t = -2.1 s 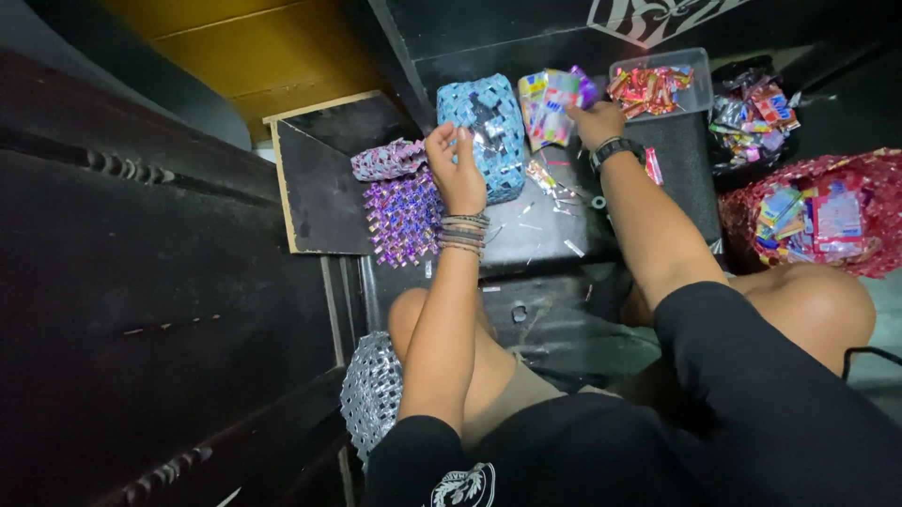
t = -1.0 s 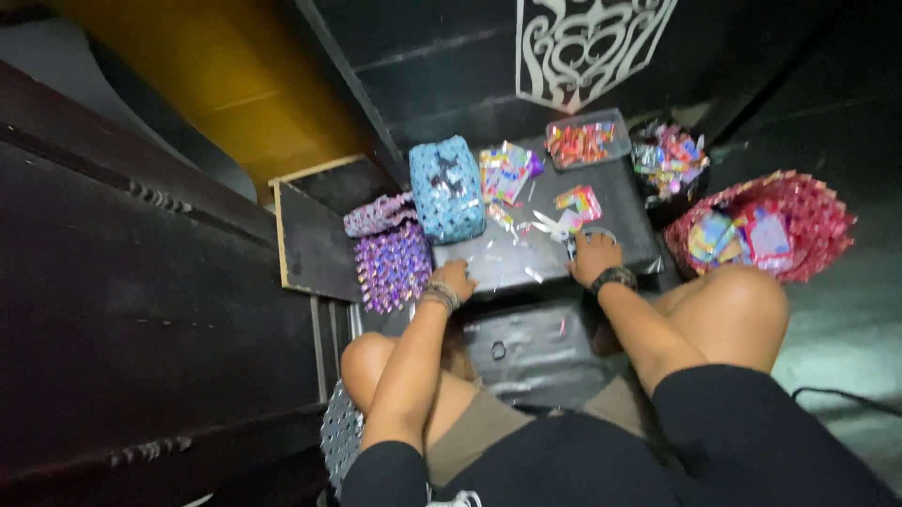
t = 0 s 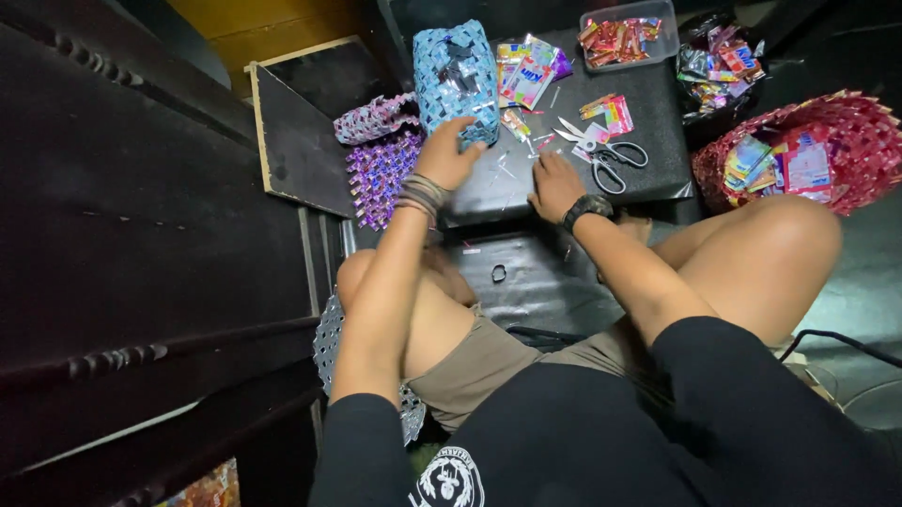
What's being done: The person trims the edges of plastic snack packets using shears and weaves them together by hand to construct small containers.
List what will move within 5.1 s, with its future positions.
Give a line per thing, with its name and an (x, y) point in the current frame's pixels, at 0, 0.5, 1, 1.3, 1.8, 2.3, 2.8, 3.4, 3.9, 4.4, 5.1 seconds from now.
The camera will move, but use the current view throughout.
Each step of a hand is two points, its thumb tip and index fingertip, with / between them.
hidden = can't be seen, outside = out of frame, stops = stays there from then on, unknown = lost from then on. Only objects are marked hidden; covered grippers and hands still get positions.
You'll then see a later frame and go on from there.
scissors with black and white handles: (599, 151) (599, 151) (599, 151) (599, 151) (599, 151) (599, 151) (599, 151) (599, 151) (600, 143) (605, 142) (490, 167)
left hand: (484, 146)/(474, 121) (476, 152)/(468, 129) (483, 148)/(474, 129) (488, 144)/(480, 125) (493, 147)/(486, 126) (498, 152)/(489, 132) (499, 166)/(491, 147) (488, 184)/(478, 170) (486, 192)/(478, 179) (492, 187)/(483, 173) (483, 197)/(475, 186)
right hand: (530, 193)/(537, 161) (503, 202)/(500, 175) (501, 183)/(505, 151) (490, 187)/(488, 156) (516, 165)/(521, 166) (531, 158)/(528, 153) (527, 181)/(525, 151) (520, 192)/(525, 170) (589, 176)/(619, 135) (594, 175)/(630, 153) (485, 192)/(506, 194)

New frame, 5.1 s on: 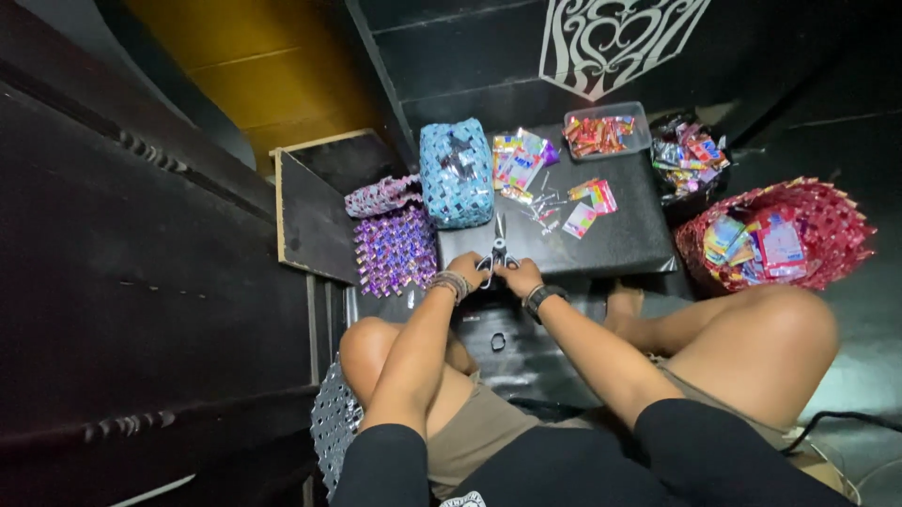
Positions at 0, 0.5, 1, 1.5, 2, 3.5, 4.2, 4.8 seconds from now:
scissors with black and white handles: (499, 253) (509, 231) stops
white and pink cut packet piece: (579, 220) (579, 220) (579, 220) (579, 220) (579, 220) (579, 220) (592, 201) (629, 206)
narrow folded wrapper strip: (517, 194) (517, 194) (517, 194) (573, 189) (598, 172) stops
left hand: (490, 273)/(482, 263) (463, 268)/(458, 270) (455, 271)/(447, 274) (478, 267)/(466, 262) (495, 270)/(480, 260) (511, 257)/(495, 245) (512, 256)/(500, 254) (515, 255)/(504, 250)
right hand: (492, 269)/(511, 270) (509, 271)/(511, 242) (517, 247)/(518, 217) (555, 237)/(563, 206) (558, 250)/(566, 218) (617, 217)/(639, 198) (549, 224)/(534, 208) (579, 260)/(587, 249)

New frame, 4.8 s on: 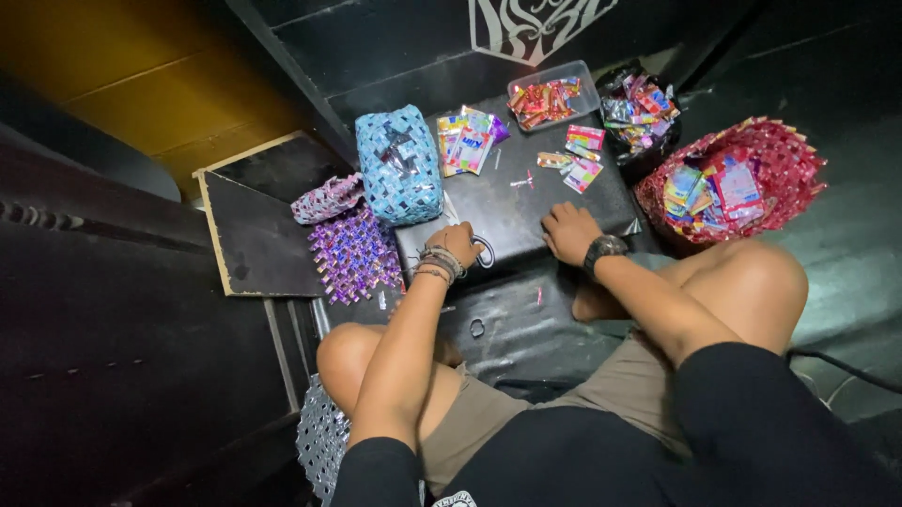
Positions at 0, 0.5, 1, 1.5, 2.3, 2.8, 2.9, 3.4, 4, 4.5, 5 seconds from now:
scissors with black and white handles: (462, 230) (462, 230) (460, 239) (494, 236) (549, 175) (538, 166) stops
thin wrapper trimming: (498, 158) (498, 158) (498, 158) (498, 158) (498, 158) (498, 164) (498, 165) (498, 170) hidden hidden (569, 99)
left hand: (477, 243)/(465, 240) (475, 250)/(461, 245) (469, 251)/(454, 254) (503, 251)/(497, 245) (476, 230)/(465, 212) (472, 223)/(458, 202) (472, 220)/(459, 203) (480, 218)/(467, 199) stops
right hand: (544, 235)/(550, 223) (515, 225)/(508, 198) (480, 257)/(482, 224) (496, 253)/(508, 222) (510, 208)/(520, 177) (505, 167)/(497, 147) (507, 165)/(502, 161) (511, 171)/(513, 176) (510, 185)/(518, 192) (544, 127)/(545, 128) (577, 108)/(573, 99)

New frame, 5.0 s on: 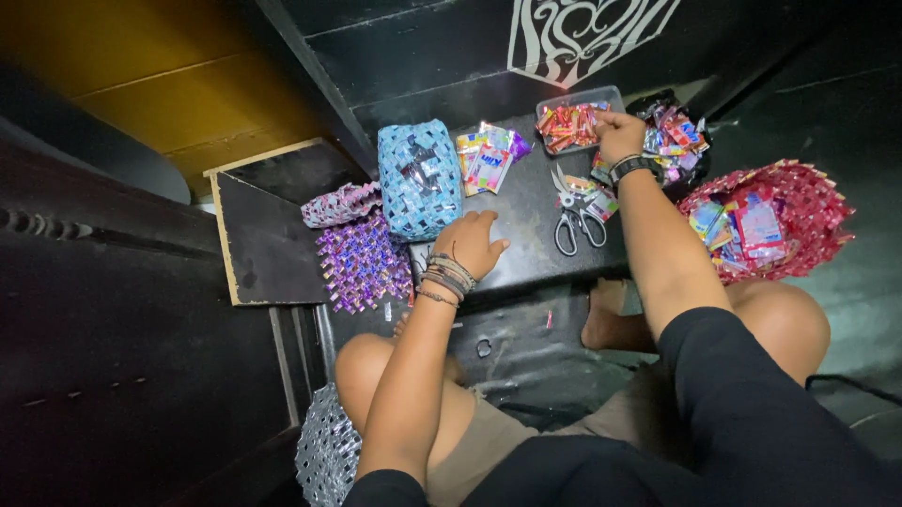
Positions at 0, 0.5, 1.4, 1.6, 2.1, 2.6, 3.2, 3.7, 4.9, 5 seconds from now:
red-pink cut packet piece: (611, 159) (611, 159) (598, 162) (611, 140) (563, 114) stops
yellow multicolored cut packet piece: (605, 171) (605, 171) (605, 171) (605, 171) (605, 171) (599, 166) (595, 131) (588, 129) stops
white and pink cut packet piece: (603, 204) (603, 204) (603, 204) (603, 204) (603, 204) (603, 204) (603, 204) (596, 192) (593, 112) (583, 103)
right hand: (600, 126)/(596, 116) (618, 174)/(631, 159) (606, 174)/(614, 175) (617, 156)/(620, 165) (596, 148)/(604, 140) (600, 179)/(614, 176) (603, 143)/(616, 137) (595, 199)/(614, 189) (604, 121)/(611, 126) (603, 139)/(612, 141)

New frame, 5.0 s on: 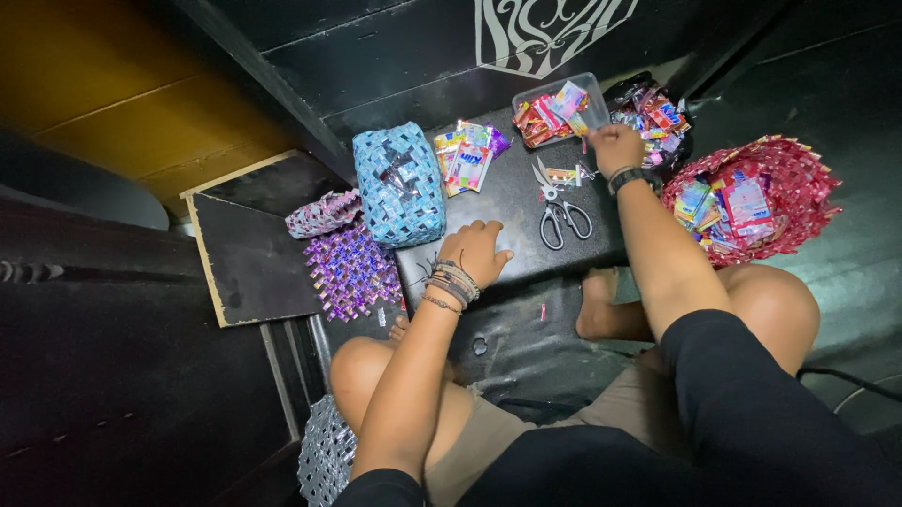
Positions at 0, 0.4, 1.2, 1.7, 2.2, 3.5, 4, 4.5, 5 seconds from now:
narrow folded wrapper strip: (562, 176) (562, 176) (564, 179) (570, 165) (572, 114) (565, 105) stops
left hand: (507, 251)/(495, 227) (507, 254)/(496, 229) (508, 257)/(496, 233) (508, 254)/(497, 230) (507, 255)/(496, 231) (510, 253)/(498, 231) (512, 254)/(501, 230) (520, 250)/(510, 224) (477, 195)/(518, 181)
right hand: (592, 134)/(602, 135) (563, 186)/(579, 170) (562, 194)/(578, 183) (579, 170)/(584, 165) (577, 119)/(578, 121) (575, 192)/(571, 192) (579, 164)/(582, 174) (572, 128)/(570, 117) (517, 259)/(495, 198)

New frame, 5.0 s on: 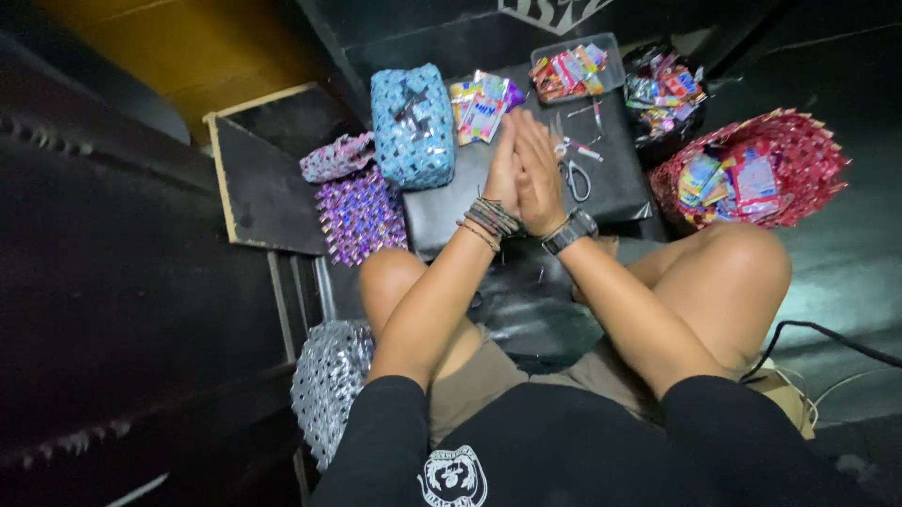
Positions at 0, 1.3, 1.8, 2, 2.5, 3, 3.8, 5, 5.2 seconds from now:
left hand: (488, 120)/(529, 119) (508, 211)/(491, 193) (516, 224)/(473, 172) (458, 179)/(435, 141) (430, 160)/(430, 171) (489, 257)/(483, 214) (484, 241)/(471, 204) (825, 158)/(879, 139) (714, 150)/(758, 140)
right hand: (522, 178)/(505, 124) (549, 201)/(528, 156) (522, 197)/(509, 174) (547, 173)/(545, 141) (586, 133)/(597, 148) (546, 168)/(565, 121) (570, 171)/(586, 125) (836, 268)/outside (765, 225)/(857, 172)

